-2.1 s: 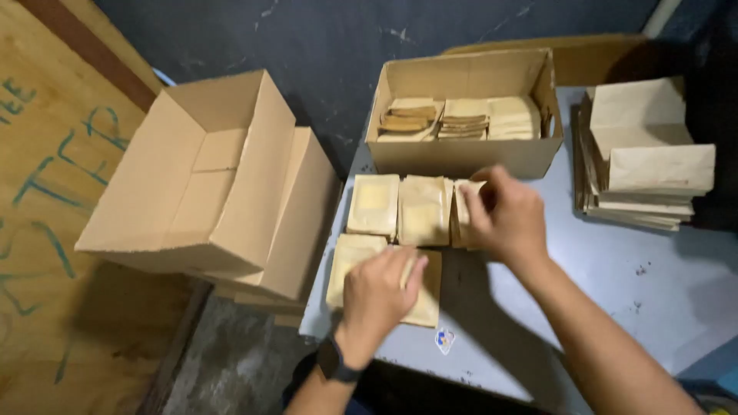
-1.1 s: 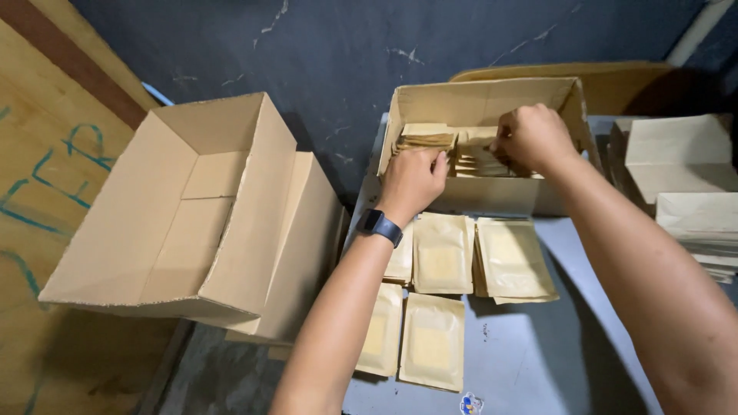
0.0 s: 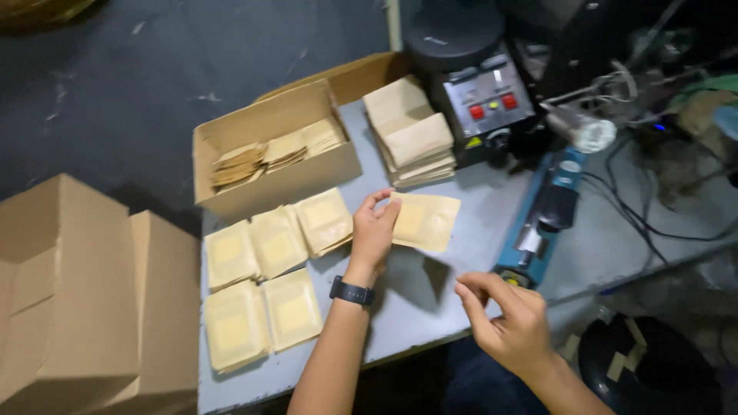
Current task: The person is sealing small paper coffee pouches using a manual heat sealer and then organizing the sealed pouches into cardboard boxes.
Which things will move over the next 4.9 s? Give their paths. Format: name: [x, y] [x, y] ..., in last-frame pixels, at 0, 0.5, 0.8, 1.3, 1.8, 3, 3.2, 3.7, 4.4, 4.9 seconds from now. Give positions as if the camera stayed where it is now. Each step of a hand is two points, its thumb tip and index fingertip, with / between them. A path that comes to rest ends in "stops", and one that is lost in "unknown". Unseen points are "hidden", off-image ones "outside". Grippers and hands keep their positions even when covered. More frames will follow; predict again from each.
small kraft paper coffee pouch: [422, 221] [510, 204] [518, 196] [521, 194] [519, 195] [524, 202] stops
blue heat sealer arm with black handle: [556, 205] [578, 200] [569, 212] [558, 221] [551, 225] [550, 232] stops
left hand: [398, 200]/[393, 195] [494, 195]/[482, 180] [501, 190]/[488, 174] [504, 187]/[492, 171] [503, 189]/[492, 173] [500, 198]/[492, 187] stops
right hand: [461, 286]/[462, 284] [530, 249]/[567, 216] [526, 250]/[556, 225] [515, 260]/[536, 235] [498, 264]/[531, 242] [504, 263]/[534, 251] stops

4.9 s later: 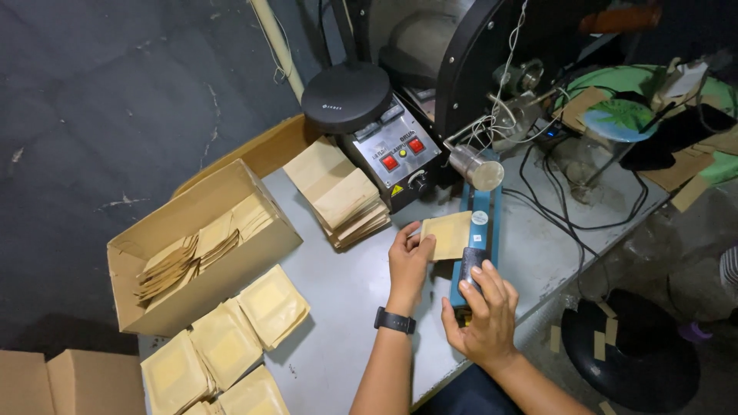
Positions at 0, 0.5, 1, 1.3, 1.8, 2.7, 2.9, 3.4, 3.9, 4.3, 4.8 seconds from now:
blue heat sealer arm with black handle: [474, 262] [472, 261] [472, 262] [474, 256] [474, 244] [476, 253] [476, 253] [475, 256] stops
left hand: [430, 236]/[421, 225] [430, 236]/[421, 224] [431, 238]/[420, 224] [421, 242]/[404, 219] [419, 249]/[430, 238] [430, 246]/[434, 229] [431, 246]/[436, 228] [428, 246]/[435, 225] stops
right hand: [446, 300]/[462, 284] [444, 300]/[462, 285] [441, 305]/[461, 285] [439, 304]/[464, 274] [439, 290]/[458, 257] [440, 296]/[457, 269] [437, 295]/[456, 268] [439, 299]/[456, 272] [441, 300]/[456, 274] stops

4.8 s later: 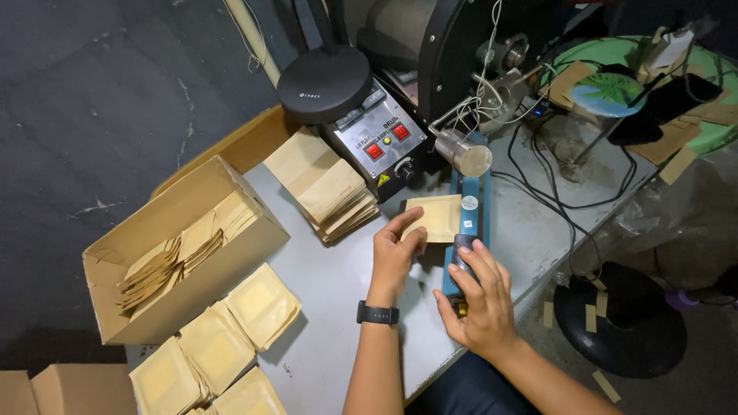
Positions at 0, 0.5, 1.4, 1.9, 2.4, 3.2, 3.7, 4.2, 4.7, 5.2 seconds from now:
blue heat sealer arm with black handle: [466, 248] [463, 249] [462, 246] [465, 246] [467, 244] [468, 244] [465, 246] [462, 244] [463, 237] [472, 222]
left hand: [422, 230]/[421, 211] [422, 230]/[421, 214] [422, 231]/[423, 218] [423, 231]/[422, 217] [421, 231]/[422, 218] [422, 231]/[423, 219] [421, 232]/[422, 220] [422, 232]/[422, 220] [422, 229]/[422, 219] [398, 233]/[375, 214]
right hand: [438, 292]/[451, 269] [435, 291]/[450, 271] [436, 290]/[450, 274] [435, 289]/[451, 273] [435, 290]/[450, 274] [437, 290]/[451, 273] [437, 290]/[452, 274] [438, 292]/[454, 274] [437, 293]/[451, 271] [442, 298]/[463, 252]

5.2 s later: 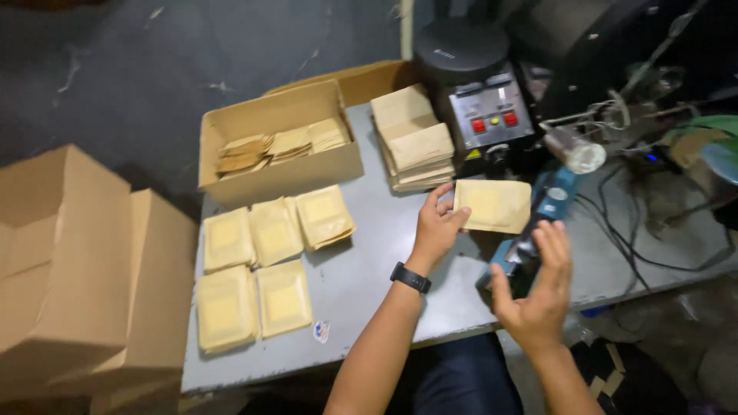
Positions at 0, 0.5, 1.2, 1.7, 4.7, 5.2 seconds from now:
small kraft paper coffee pouch: [492, 205] [418, 255] [376, 291] [325, 299] [279, 296] [279, 296]
small kraft paper coffee pouch: [244, 143] [244, 143] [244, 143] [244, 143] [252, 140] [239, 120]
left hand: [467, 208]/[452, 186] [391, 267]/[392, 251] [350, 311]/[345, 299] [314, 331]/[315, 329] [247, 142]/[242, 148] [233, 113]/[226, 114]
right hand: [497, 266]/[538, 232] [444, 289]/[473, 261] [402, 280]/[401, 281] [341, 305]/[343, 283] unknown

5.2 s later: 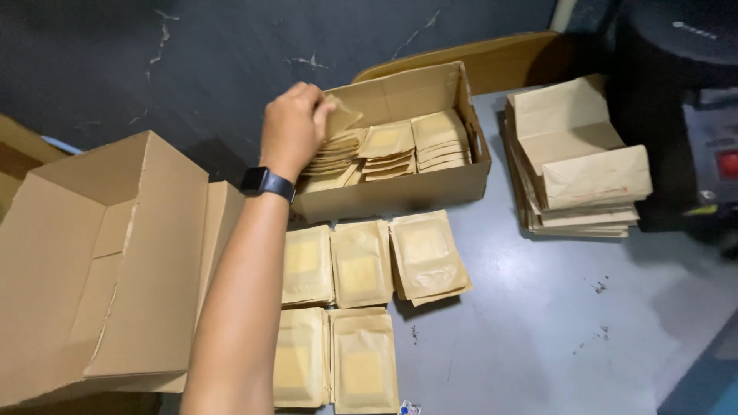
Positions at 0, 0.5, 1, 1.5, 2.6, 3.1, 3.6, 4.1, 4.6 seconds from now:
small kraft paper coffee pouch: [337, 114] [452, 193] outside outside outside outside outside outside [735, 334]
left hand: [331, 107]/[323, 107] [411, 146]/[409, 148] [571, 368]/[581, 367] outside [715, 304]/[701, 261] outside outside outside [700, 298]/[690, 281]

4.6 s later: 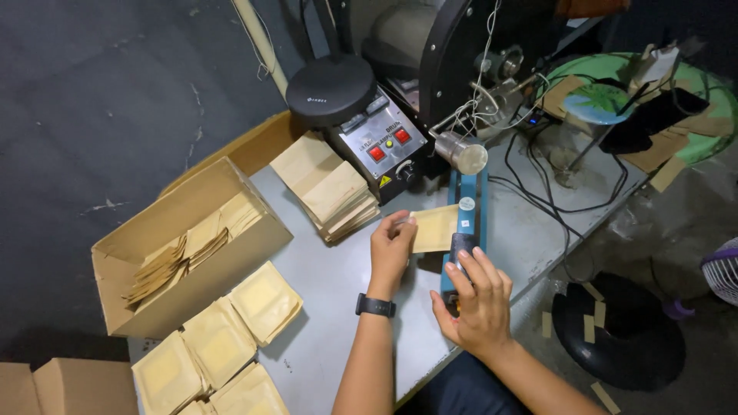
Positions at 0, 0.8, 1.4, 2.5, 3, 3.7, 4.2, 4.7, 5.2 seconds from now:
left hand: [412, 220]/[411, 213] [420, 225]/[415, 218] [419, 227]/[415, 219] [423, 229]/[414, 220] [424, 228]/[415, 220] [423, 229]/[414, 222] [424, 230]/[414, 222] [423, 230]/[415, 221] [416, 237]/[403, 208]
right hand: [433, 290]/[448, 265] [436, 291]/[449, 268] [436, 292]/[450, 269] [437, 290]/[448, 268] [439, 288]/[449, 268] [440, 288]/[451, 269] [440, 289]/[451, 269] [439, 291]/[451, 270] [437, 285]/[453, 250]

